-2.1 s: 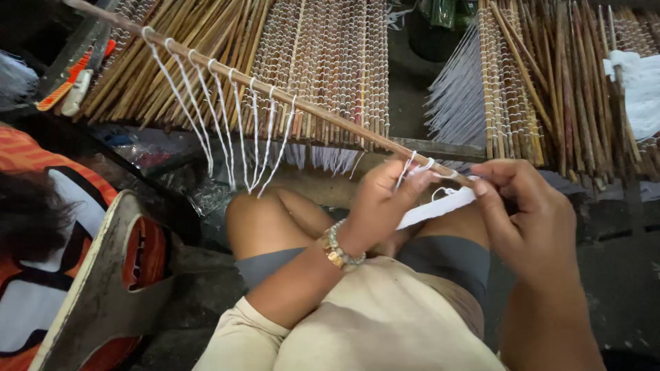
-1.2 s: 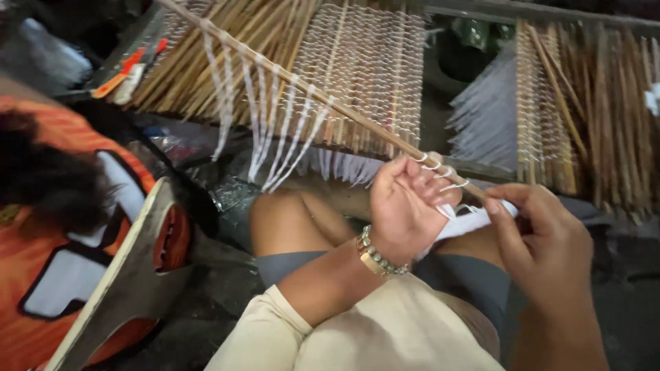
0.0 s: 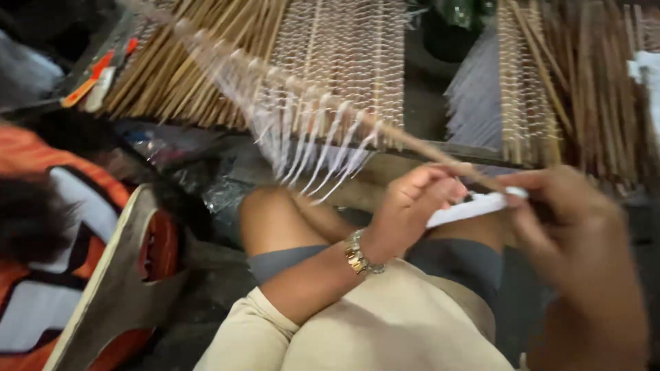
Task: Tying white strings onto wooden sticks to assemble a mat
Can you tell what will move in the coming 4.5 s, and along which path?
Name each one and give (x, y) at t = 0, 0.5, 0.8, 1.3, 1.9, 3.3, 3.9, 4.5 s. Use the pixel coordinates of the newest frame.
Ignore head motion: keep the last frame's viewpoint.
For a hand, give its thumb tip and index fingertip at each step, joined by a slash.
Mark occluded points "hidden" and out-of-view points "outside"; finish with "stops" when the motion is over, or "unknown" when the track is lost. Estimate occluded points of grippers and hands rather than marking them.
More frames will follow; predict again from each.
brown wooden stick: (325, 100) (308, 90) (295, 92) (291, 89) (297, 100) (430, 49) (339, 68) (325, 75)
thin bundle of white strings: (472, 208) (472, 212) (458, 212) (473, 202) (454, 218) (503, 194) (473, 195) (483, 195)
left hand: (451, 182)/(460, 184) (470, 202)/(483, 199) (433, 177)/(445, 176) (476, 204)/(462, 211) (412, 167)/(424, 166) (361, 211)/(358, 219) (465, 169)/(471, 174) (482, 191)/(486, 189)
right hand: (514, 198)/(504, 186) (495, 196)/(494, 186) (499, 190)/(498, 184) (499, 191)/(491, 180) (528, 196)/(505, 183) (584, 133)/(577, 123) (514, 181)/(508, 168) (509, 178)/(507, 166)

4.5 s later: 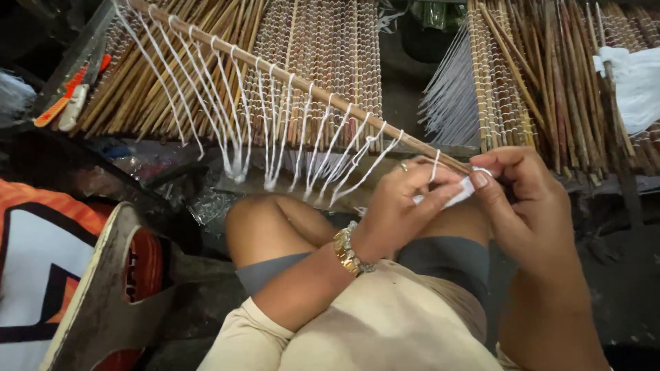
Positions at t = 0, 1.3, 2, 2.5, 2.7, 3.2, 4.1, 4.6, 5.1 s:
brown wooden stick: (297, 82) (246, 93) (260, 110) (293, 87) (275, 86) (261, 80) (452, 9) hidden hidden
thin bundle of white strings: (457, 192) (437, 224) (443, 254) stops
left hand: (456, 188)/(460, 186) (374, 147)/(389, 141) (415, 172)/(426, 167) (444, 192)/(452, 192) (417, 170)/(428, 172) (431, 170)/(435, 172) (396, 192)/(394, 209) (361, 214)/(366, 226) (363, 220)/(366, 227)
right hand: (481, 174)/(479, 163) (501, 219)/(489, 211) (487, 199)/(471, 185) (456, 189)/(471, 168) (477, 181)/(477, 166) (483, 183)/(470, 156) (614, 111)/(598, 109) unknown

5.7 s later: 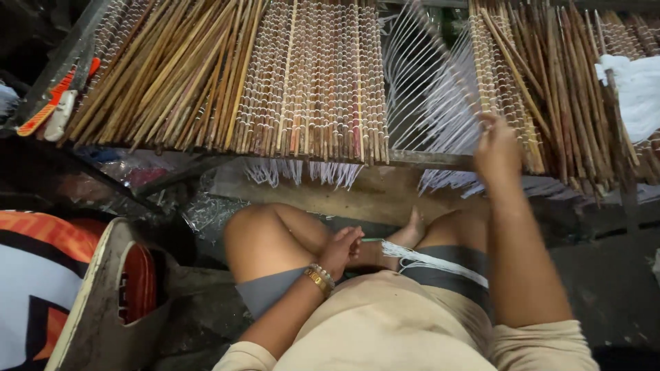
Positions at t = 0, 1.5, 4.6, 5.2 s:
thin bundle of white strings: (435, 262) (435, 262) (337, 152) hidden
light tan wooden stick: hidden hidden (478, 195) (409, 173)
thick bundle of white strings: hidden hidden (460, 225) (409, 194)
left hand: (359, 228)/(362, 236) (350, 229)/(351, 233) (323, 139)/(322, 117) (310, 142)/(322, 139)
right hand: (489, 137)/(480, 119) (497, 284)/(496, 280) (612, 252)/(598, 252) (539, 216)/(538, 207)

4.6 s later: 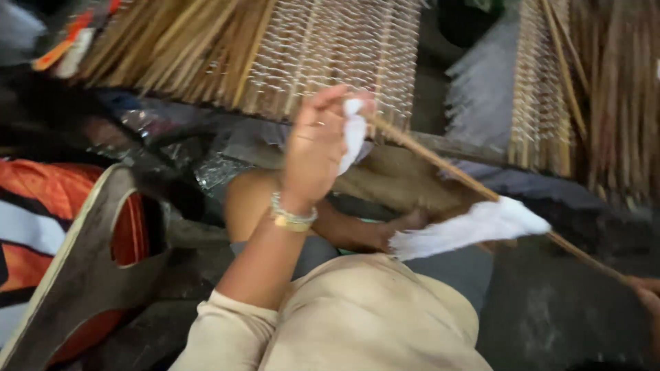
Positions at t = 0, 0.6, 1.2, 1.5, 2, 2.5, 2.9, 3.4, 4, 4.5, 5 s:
light tan wooden stick: (500, 201) (428, 167) (432, 178) (416, 160) (410, 157) (411, 155) (419, 156) (415, 164) (423, 157) (410, 151) (421, 155)
thick bundle of white strings: (474, 227) (425, 189) (471, 223) (447, 210) (454, 211) (446, 213) (450, 212) (451, 218) (448, 216) (446, 211) (451, 214)
left hand: (339, 118)/(342, 93) (325, 119)/(339, 117) (473, 218)/(477, 204) (461, 225)/(444, 200) (453, 211)/(454, 198) (440, 189)/(437, 163) (423, 176)/(431, 180) (426, 185)/(420, 192) (410, 169)/(424, 173) (438, 189)/(444, 195) (399, 159)/(416, 170)
right hand: (638, 283)/(621, 280) (565, 234)/(567, 224) (509, 203)/(487, 187) (490, 201)/(481, 185) (489, 191)/(472, 184) (483, 186)/(470, 184) (473, 193)/(482, 191) (463, 193)/(480, 199) (470, 188)/(488, 194) (481, 183)/(479, 188) (469, 187)/(484, 192)

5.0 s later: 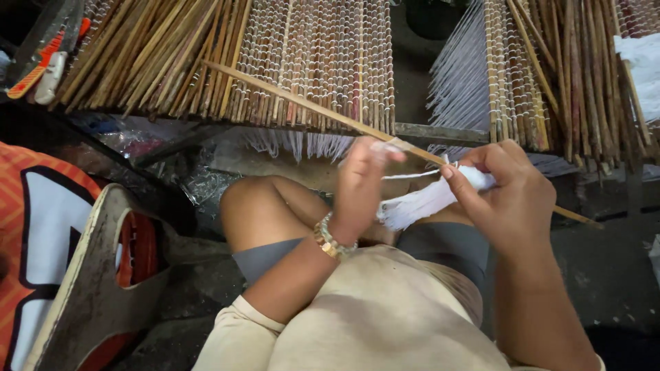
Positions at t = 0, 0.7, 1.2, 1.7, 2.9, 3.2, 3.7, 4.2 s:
light tan wooden stick: (400, 143) (393, 143) (420, 142) (437, 146) (455, 126) (425, 143) (407, 138) (411, 135)
thick bundle of white strings: (435, 196) (432, 195) (445, 194) (440, 199) (489, 195) (471, 197) (452, 203) (451, 209)
left hand: (380, 148)/(398, 158) (409, 163)/(424, 162) (381, 145)/(394, 154) (304, 109)/(314, 116) (446, 177)/(451, 168) (456, 174)/(464, 178) (424, 164)/(431, 171) (427, 167)/(433, 167)
right hand: (449, 168)/(463, 171) (458, 172)/(453, 165) (470, 170)/(471, 160) (485, 174)/(494, 162) (561, 150)/(543, 144) (492, 179)/(519, 193) (484, 176)/(519, 203) (481, 174)/(506, 189)

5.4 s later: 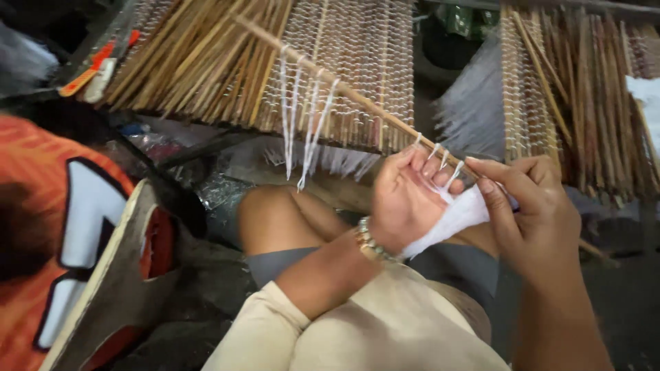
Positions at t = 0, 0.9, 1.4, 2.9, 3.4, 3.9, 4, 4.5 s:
light tan wooden stick: (425, 141) (500, 91) (393, 130) (372, 116) (369, 117) (369, 116) (376, 115) (385, 120)
thick bundle of white strings: (462, 213) (508, 216) (460, 209) (458, 212) (466, 208) (467, 207) (465, 208) (467, 215)
left hand: (414, 148)/(413, 171) (340, 191)/(349, 200) (431, 153)/(445, 146) (429, 166)/(439, 165) (469, 201)/(463, 189) (452, 180)/(458, 181) (436, 168)/(444, 167) (412, 158)/(418, 167)
right hand: (487, 182)/(476, 162) (568, 153)/(559, 145) (504, 192)/(509, 184) (497, 183)/(510, 204) (506, 178)/(494, 183) (491, 179)/(502, 188) (499, 180)/(514, 197) (509, 186)/(513, 197)

